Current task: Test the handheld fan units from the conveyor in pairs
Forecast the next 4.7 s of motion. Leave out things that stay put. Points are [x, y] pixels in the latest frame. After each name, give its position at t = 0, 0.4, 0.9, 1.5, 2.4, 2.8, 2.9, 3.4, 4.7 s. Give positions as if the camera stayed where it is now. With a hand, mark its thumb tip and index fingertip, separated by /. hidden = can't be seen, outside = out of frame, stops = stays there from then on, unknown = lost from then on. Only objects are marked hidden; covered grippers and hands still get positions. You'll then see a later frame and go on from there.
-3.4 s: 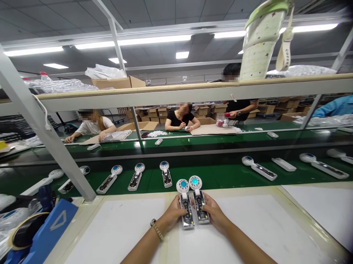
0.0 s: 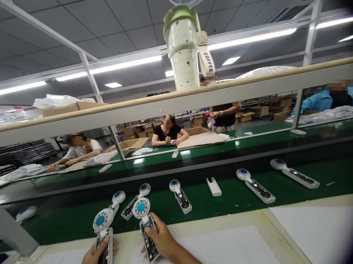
white handheld fan with blue center: [146, 227] [149, 227] [148, 226] [139, 225] [140, 224] [143, 225] [143, 225] [143, 225] [145, 231]
white handheld fan with blue center: [104, 236] [106, 238] [117, 237] [120, 231] [118, 231] [117, 233] stops
left hand: [112, 235]/[112, 238] [116, 238]/[111, 230] [128, 237]/[128, 230] [136, 239]/[141, 225] [136, 240]/[141, 226] [135, 242]/[142, 227] [135, 242]/[141, 227] [134, 248]/[141, 227] [134, 235]/[141, 225]
right hand: [147, 227]/[145, 216] [151, 225]/[152, 214] [152, 231]/[159, 214] [152, 233]/[160, 215] [152, 231]/[159, 216] [153, 231]/[161, 216] [153, 231]/[161, 216] [154, 236]/[162, 216] [156, 227]/[160, 220]

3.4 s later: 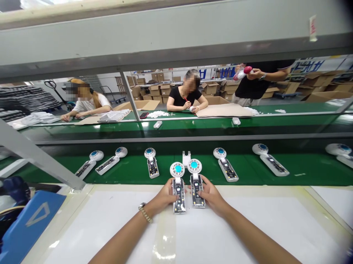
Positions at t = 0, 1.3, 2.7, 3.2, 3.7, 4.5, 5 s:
white handheld fan with blue center: [196, 183] [202, 188] [191, 162] stops
white handheld fan with blue center: [178, 188] [177, 189] [164, 159] [164, 159] [148, 162] [199, 206] [201, 197]
white handheld fan with blue center: [151, 162] [151, 162] [151, 162] [151, 162] [97, 149] [179, 190] [181, 191]
white notched plastic handle cover: [186, 158] [186, 158] [153, 136] [156, 138] stops
left hand: [181, 198]/[180, 182] [180, 188]/[181, 180] [157, 140]/[155, 138] [140, 136]/[134, 135] [107, 144]/[109, 148] [182, 198]/[180, 185] [183, 200]/[181, 185]
right hand: [198, 191]/[198, 175] [202, 185]/[199, 179] [180, 190]/[178, 174] unknown

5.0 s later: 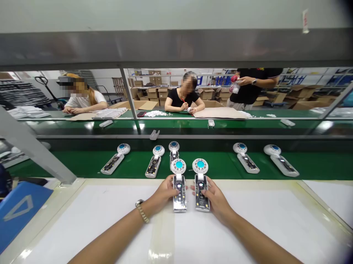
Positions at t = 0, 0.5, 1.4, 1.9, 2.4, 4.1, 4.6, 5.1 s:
white handheld fan with blue center: [201, 184] [201, 183] [201, 183] [201, 183] [201, 184] hidden [184, 152] [165, 147]
white handheld fan with blue center: [179, 185] [180, 183] [181, 183] [181, 183] [181, 183] [129, 179] [91, 148] [91, 148]
white handheld fan with blue center: [174, 152] [174, 152] [174, 152] [174, 152] [174, 152] [174, 152] [89, 153] [112, 162]
white handheld fan with blue center: [245, 158] [245, 158] [245, 158] [245, 158] [245, 158] [245, 158] [245, 158] [146, 157]
left hand: [182, 191]/[180, 178] [183, 191]/[181, 178] [183, 191]/[180, 178] [182, 191]/[181, 178] [183, 194]/[181, 178] [147, 159]/[156, 171] [94, 150]/[92, 149] unknown

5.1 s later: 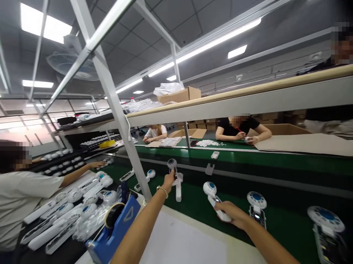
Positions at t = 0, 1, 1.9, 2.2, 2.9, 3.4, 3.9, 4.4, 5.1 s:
white handheld fan with blue center: [257, 210] [257, 210] [257, 210] [257, 210] [257, 210] [257, 210] [257, 210] [257, 210] [169, 180]
white handheld fan with blue center: [183, 192] [257, 256] [252, 254] [251, 254] [250, 254] [250, 253] [249, 254] [250, 257] [211, 196]
white handheld fan with blue center: [216, 201] outside outside outside [289, 263] outside outside outside [265, 214]
right hand: [214, 206]/[215, 207] outside/[285, 251] outside/[290, 246] outside/[291, 247] outside/[289, 248] outside/[291, 249] outside/[290, 249] [296, 245]/[279, 251] outside

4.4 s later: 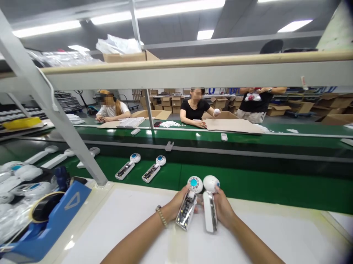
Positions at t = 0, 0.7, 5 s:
white handheld fan with blue center: [127, 166] [122, 161] [224, 235]
white handheld fan with blue center: [189, 202] [96, 165] [96, 165]
white handheld fan with blue center: [210, 203] [124, 171] [124, 171]
left hand: [191, 185]/[197, 194] [125, 163]/[121, 166] unknown
right hand: [213, 186]/[205, 192] [249, 186]/[248, 184] [217, 200]/[216, 194]

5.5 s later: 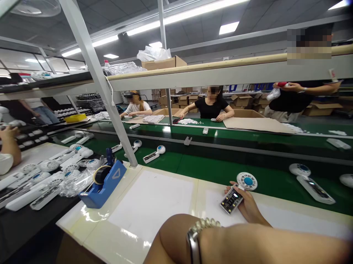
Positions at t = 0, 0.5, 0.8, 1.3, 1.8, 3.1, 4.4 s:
white handheld fan with blue center: [238, 192] [230, 181] [227, 180] [226, 180] [226, 180] [225, 181] [219, 189]
right hand: [234, 186]/[233, 182] [232, 181]/[231, 179] [227, 180]/[225, 175] [227, 183]/[224, 175] [227, 181]/[224, 175] [225, 183]/[223, 176] [222, 196]/[215, 181]

